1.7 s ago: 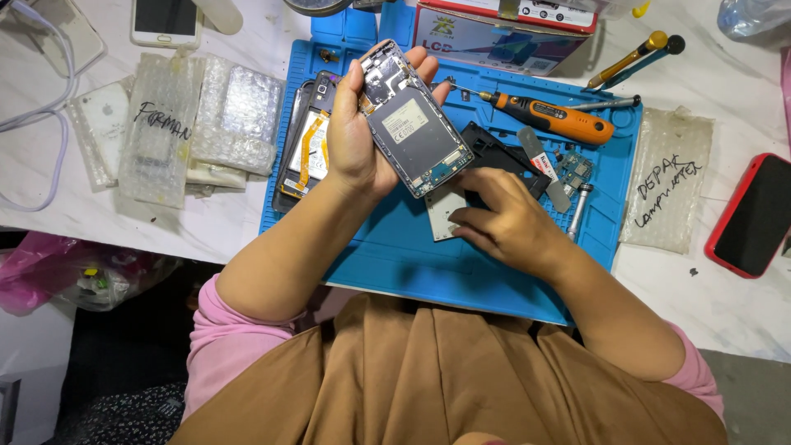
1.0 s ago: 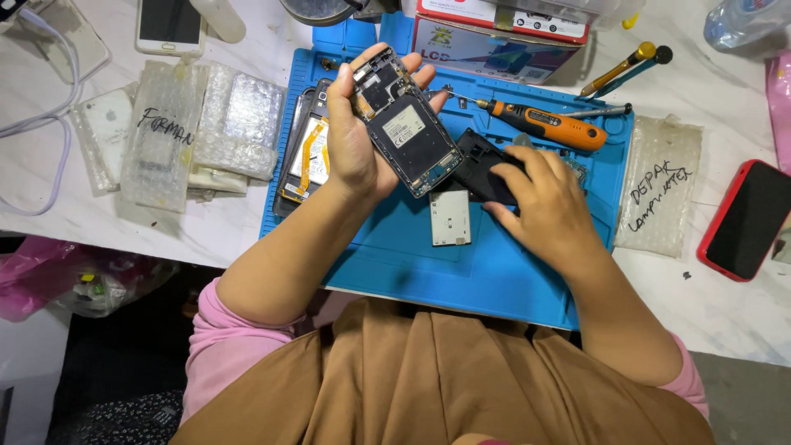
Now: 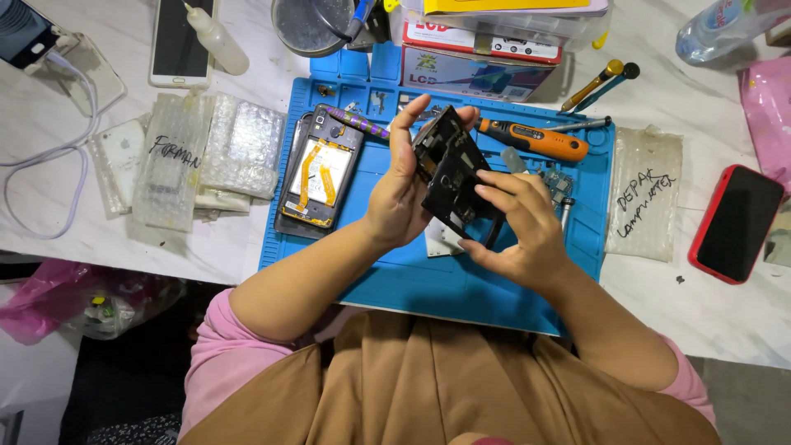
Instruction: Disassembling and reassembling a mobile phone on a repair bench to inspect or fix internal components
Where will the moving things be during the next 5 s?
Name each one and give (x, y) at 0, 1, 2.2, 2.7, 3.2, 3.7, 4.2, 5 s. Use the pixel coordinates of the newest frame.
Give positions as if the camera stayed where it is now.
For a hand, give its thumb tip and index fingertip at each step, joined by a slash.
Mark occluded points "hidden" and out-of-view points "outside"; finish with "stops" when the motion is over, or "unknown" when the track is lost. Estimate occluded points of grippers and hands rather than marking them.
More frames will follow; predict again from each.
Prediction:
opened smartphone body: (439, 148) (452, 167) (461, 179) (461, 184) (458, 197) (458, 198) (474, 198) (489, 189)
black phone midframe: (463, 192) (470, 180) (478, 189) (475, 194) (462, 202) (460, 204) (470, 202) (486, 198)
left hand: (403, 143)/(427, 102) (427, 169)/(449, 123) (470, 196)/(474, 127) (474, 196)/(480, 130) (450, 167)/(480, 138) (445, 165)/(470, 140) (462, 159)/(453, 154) (474, 176)/(460, 178)
right hand: (461, 238)/(479, 188) (460, 222)/(491, 168) (466, 221)/(499, 170) (462, 225)/(496, 175) (490, 227)/(502, 230) (486, 237)/(504, 257) (474, 244)/(505, 254) (528, 210)/(533, 239)

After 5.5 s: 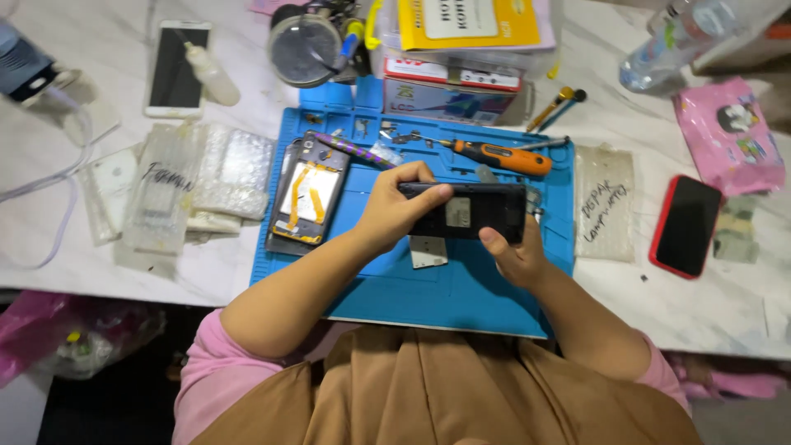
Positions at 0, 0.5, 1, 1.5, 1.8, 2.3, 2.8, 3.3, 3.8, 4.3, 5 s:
opened smartphone body: (462, 208) (474, 188) (486, 218) (464, 210) (481, 195) (476, 210) (463, 227) (474, 224) (502, 224) (483, 263) (472, 253)
black phone midframe: (462, 213) (474, 193) (485, 222) (464, 213) (481, 197) (476, 211) (462, 228) (473, 225) (502, 225) (483, 265) (472, 254)
left hand: (450, 189)/(435, 195) (443, 216)/(433, 240) (478, 239)/(451, 253) (430, 206)/(405, 232) (438, 211)/(410, 227) (435, 203)/(408, 223) (455, 239)/(419, 257) (468, 257)/(419, 261) (475, 257)/(431, 257) (474, 251)/(445, 258) (468, 251)/(462, 244)
right hand: (484, 227)/(484, 237) (503, 198)/(499, 184) (469, 240)/(456, 209) (507, 228)/(508, 232) (533, 197)/(520, 233) (523, 202)/(498, 219) (490, 243)/(502, 259) (484, 226)/(502, 250) (521, 206)/(497, 192) (503, 233)/(481, 242) (520, 240)/(491, 259)

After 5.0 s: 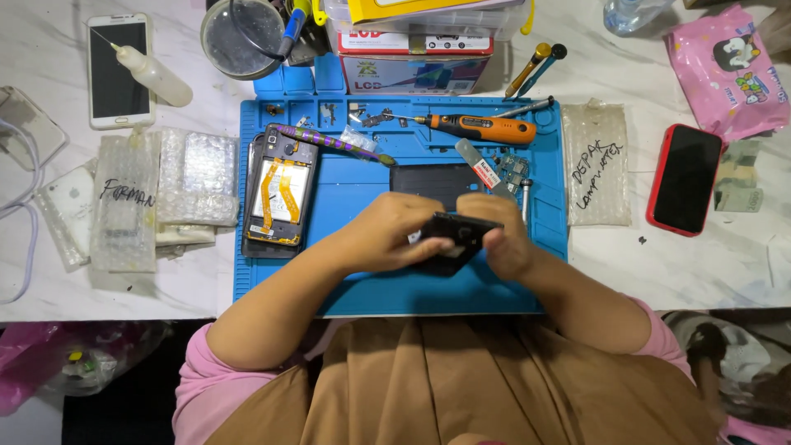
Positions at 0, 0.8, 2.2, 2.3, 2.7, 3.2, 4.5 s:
opened smartphone body: (452, 242) (338, 136) (353, 139) (359, 140) stops
black phone midframe: (452, 244) (339, 137) (356, 141) (361, 142) stops
flat metal pry tool with red-white label: (483, 169) (483, 169) (481, 175) (478, 174) (500, 159) (464, 265) (464, 265)
left hand: (447, 242)/(442, 233) (285, 111)/(356, 94) (322, 121)/(374, 106) (330, 121)/(378, 109) (344, 124)/(375, 107) stops
right hand: (499, 226)/(474, 245) (453, 215)/(446, 172) (496, 178)/(494, 163) (480, 193)/(483, 169) (501, 172)/(509, 144) (502, 192)/(494, 172) (516, 167)/(518, 162)

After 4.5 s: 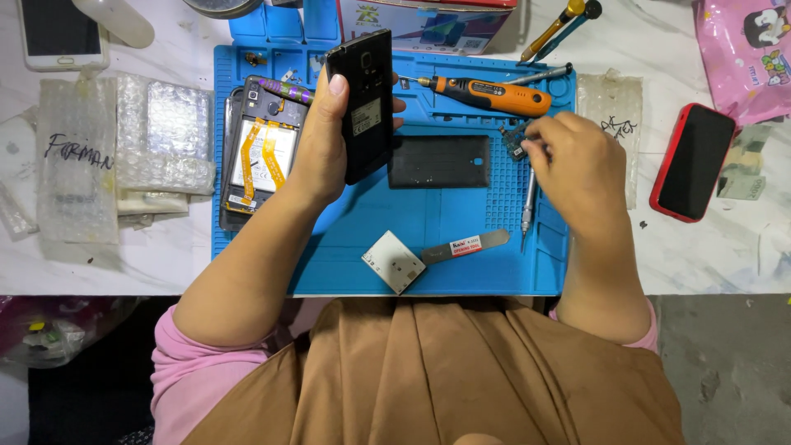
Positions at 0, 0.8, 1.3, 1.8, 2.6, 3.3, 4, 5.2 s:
opened smartphone body: (363, 106) (365, 108) (371, 115) (360, 110) (375, 119) (418, 164) (431, 181) (408, 152)
black phone midframe: (365, 108) (366, 109) (371, 115) (361, 110) (375, 119) (418, 164) (431, 181) (408, 152)
white phone battery: (393, 262) (393, 262) (393, 262) (393, 262) (402, 268) (473, 156) (470, 181) (436, 205)
silver precision screwdriver: (528, 204) (522, 147) (452, 174) (492, 163) (423, 268) (544, 160) (521, 151) (491, 260)
left hand: (340, 82)/(374, 64) (338, 80)/(373, 61) (338, 73)/(396, 75) (325, 68)/(389, 74) (342, 80)/(398, 81) (412, 125)/(433, 112) (425, 142)/(445, 134) (372, 113)/(428, 117)
right hand: (527, 143)/(530, 138) (530, 153)/(520, 138) (468, 170)/(442, 155) (466, 158)/(480, 157) (408, 251)/(398, 252) (500, 144)/(499, 142) (480, 151)/(479, 143) (472, 214)/(459, 209)

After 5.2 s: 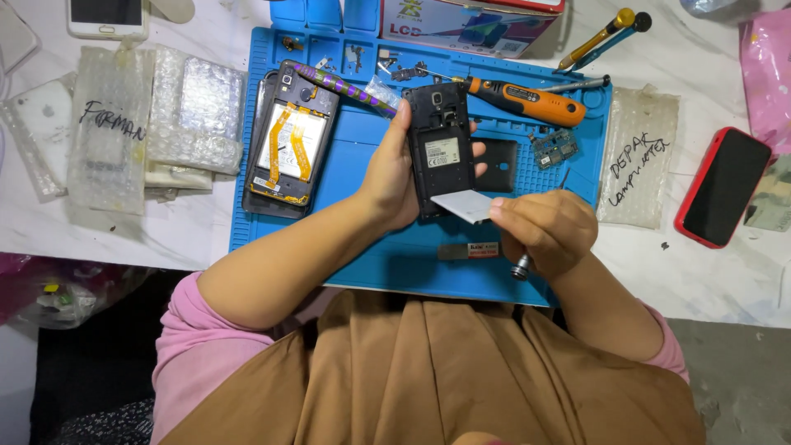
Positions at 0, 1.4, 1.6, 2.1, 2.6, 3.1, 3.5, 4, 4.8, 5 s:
opened smartphone body: (441, 150) (463, 143) (459, 138) (445, 130) (458, 147) (454, 150) (456, 158) (473, 191) (472, 190) (466, 185)
black phone midframe: (441, 150) (464, 144) (461, 139) (445, 130) (458, 147) (454, 150) (456, 158) (473, 191) (472, 190) (466, 185)
white phone battery: (467, 205) (473, 166) (469, 163) (455, 148) (467, 166) (488, 161) (505, 152) (504, 184) (470, 205) (464, 203)
silver precision screwdriver: (523, 266) (499, 176) (501, 174) (532, 187) (486, 228) (529, 230) (586, 174) (571, 161) (526, 203) (520, 211)
left hand: (409, 106)/(464, 115) (472, 171)/(480, 108) (469, 166)/(469, 105) (445, 128)/(444, 91) (450, 133)/(455, 110) (454, 138)/(455, 103) (472, 170)/(451, 113) (495, 179)/(487, 144) (476, 163)/(492, 146) (467, 170)/(482, 141)
right hand: (504, 218)/(490, 212) (476, 189)/(504, 175) (477, 189)/(505, 173) (506, 175)/(512, 168) (490, 196)/(469, 197) (518, 181)/(506, 180) (540, 143)/(540, 142) (524, 142)/(526, 144) (503, 168)/(494, 169) (499, 173)/(489, 176)

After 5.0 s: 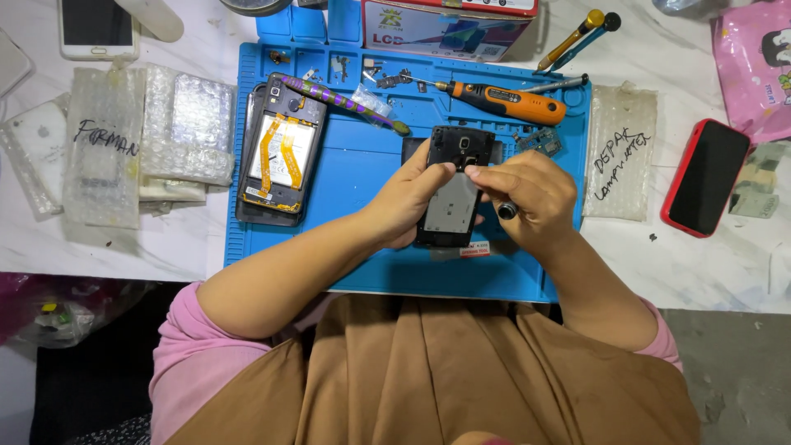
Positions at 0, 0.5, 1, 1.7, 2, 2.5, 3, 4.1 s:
opened smartphone body: (454, 187) (449, 183) (360, 91) (442, 162) (448, 169) (445, 164) (450, 173) (447, 183)
black phone midframe: (454, 187) (449, 183) (360, 91) (442, 162) (448, 169) (445, 164) (450, 173) (447, 183)
white phone battery: (451, 204) (448, 201) (375, 108) (442, 178) (447, 186) (453, 205) (460, 193) (438, 202)
silver precision screwdriver: (506, 209) (506, 219) (501, 167) (491, 195) (481, 201) (504, 220) (504, 208) (481, 222)
left hand: (453, 172)/(467, 143) (445, 167)/(462, 121) (352, 78)/(343, 56) (420, 128)/(445, 107) (429, 136)/(451, 112) (425, 128)/(456, 109) (432, 136)/(463, 116) (440, 152)/(482, 138)
right hand: (483, 173)/(474, 177) (488, 180)/(474, 181) (503, 160)/(489, 160) (458, 199)/(472, 148) (454, 201)/(466, 167) (468, 206)/(478, 198) (469, 188)/(482, 170) (470, 192)/(460, 180)

